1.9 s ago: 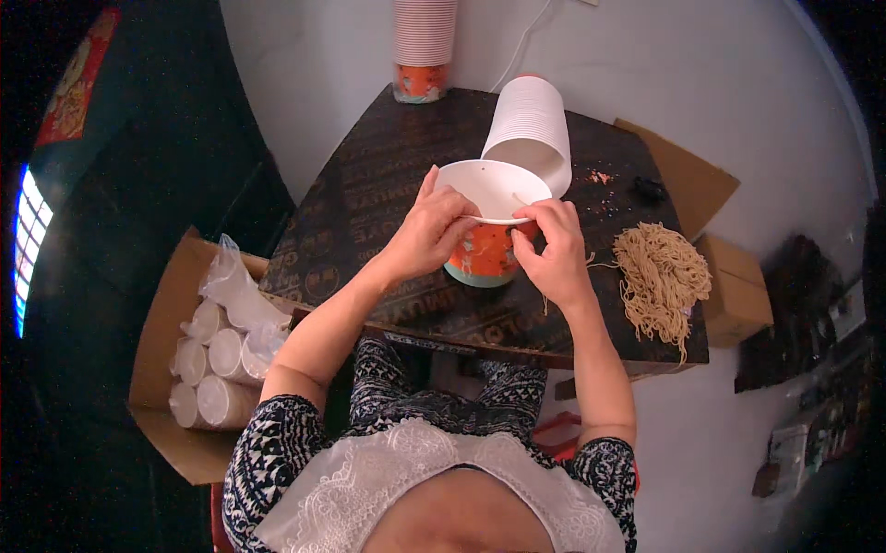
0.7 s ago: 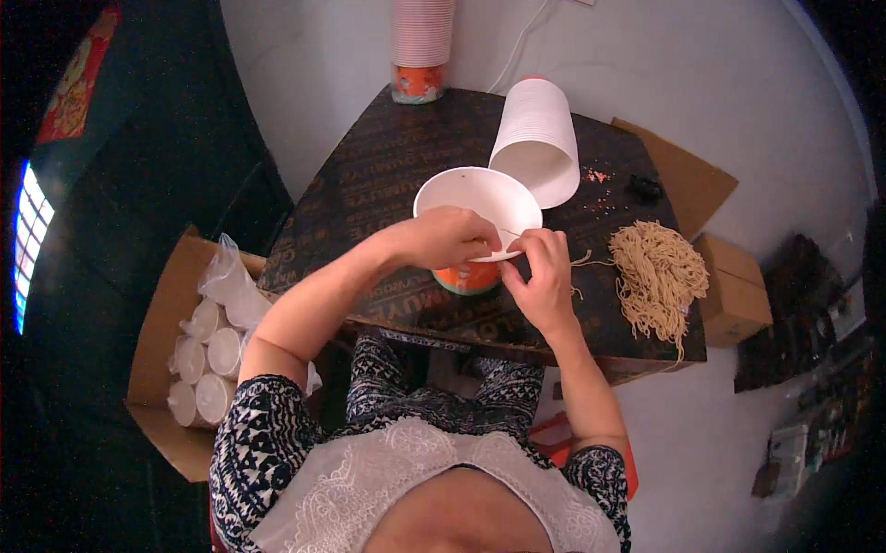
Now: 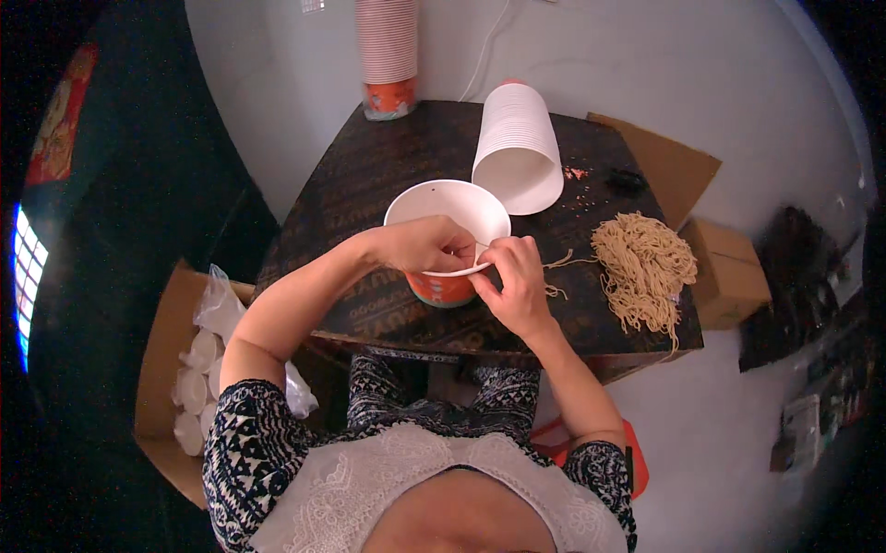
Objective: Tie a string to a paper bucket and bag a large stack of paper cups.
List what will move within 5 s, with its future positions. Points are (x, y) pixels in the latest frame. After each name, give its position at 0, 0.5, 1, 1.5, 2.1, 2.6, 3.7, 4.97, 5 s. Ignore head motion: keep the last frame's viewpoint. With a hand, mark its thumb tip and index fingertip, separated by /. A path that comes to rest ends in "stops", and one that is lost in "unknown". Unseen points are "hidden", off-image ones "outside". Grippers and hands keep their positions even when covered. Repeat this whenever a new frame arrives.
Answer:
piece of tan string: (493, 249) (573, 249) (595, 263) (584, 251) (539, 230) (514, 270) (524, 310) stops
left hand: (464, 269)/(455, 270) (506, 196)/(500, 201) (600, 168)/(587, 172) (594, 174)/(581, 180) (507, 168)/(491, 185) (518, 228)/(495, 224) (430, 298)/(428, 295) (447, 248)/(465, 232) (454, 249)/(476, 234)
right hand: (477, 273)/(487, 262) (562, 269)/(560, 255) (594, 281)/(586, 277) (584, 269)/(578, 264) (556, 247)/(552, 236) (571, 232)/(556, 202) (481, 316)/(483, 321) (478, 281)/(482, 285) (478, 279)/(482, 284)

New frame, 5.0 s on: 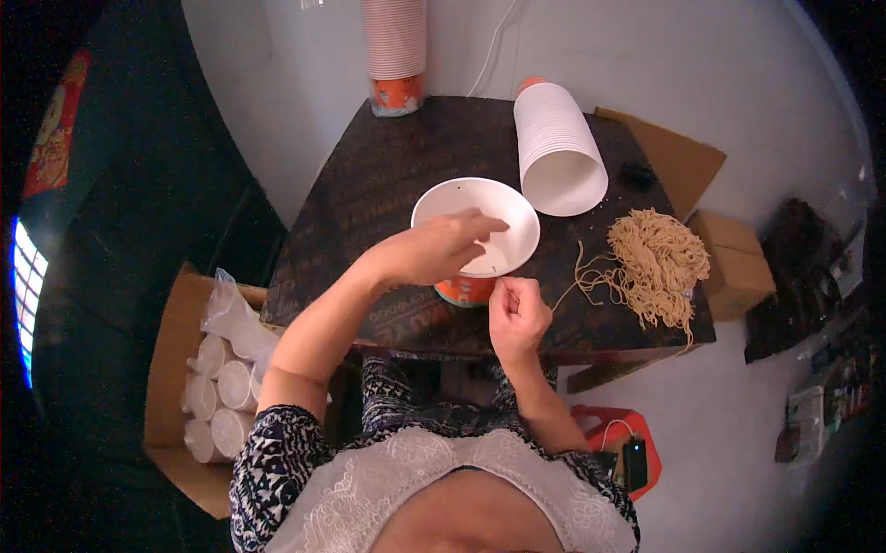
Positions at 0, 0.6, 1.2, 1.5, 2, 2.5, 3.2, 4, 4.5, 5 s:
orange paper bucket with white inside: (475, 243) (475, 243) (471, 271) stops
piece of tan string: (551, 307) (523, 292) (524, 287) (544, 276) (534, 241) (534, 250) (531, 255) (528, 243) (531, 255) (531, 264)
left hand: (479, 250)/(500, 234) (499, 277)/(487, 282) (520, 279)/(512, 280) (521, 271)/(518, 272) (527, 263)/(523, 265) (521, 267)/(523, 263) (521, 271)/(522, 264) (519, 255)/(513, 243) (525, 258)/(519, 257) (504, 248)/(503, 256)
right hand: (501, 280)/(506, 284) (518, 292)/(523, 291) (516, 281)/(511, 285) (555, 276)/(559, 284) (539, 244)/(537, 239) (539, 268)/(540, 250) (541, 260)/(538, 249) (535, 253)/(531, 244) (535, 258)/(533, 253) (546, 277)/(547, 276)

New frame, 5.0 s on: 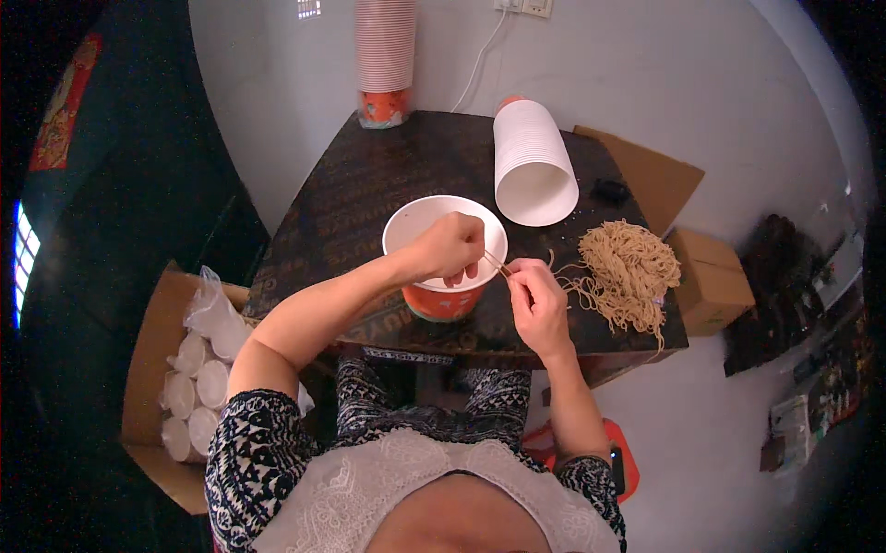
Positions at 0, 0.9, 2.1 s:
left hand: (475, 252)/(474, 260) (493, 256)/(491, 248) (495, 267)/(487, 262)
right hand: (514, 279)/(514, 277) (509, 261)/(502, 269) (511, 267)/(495, 272)

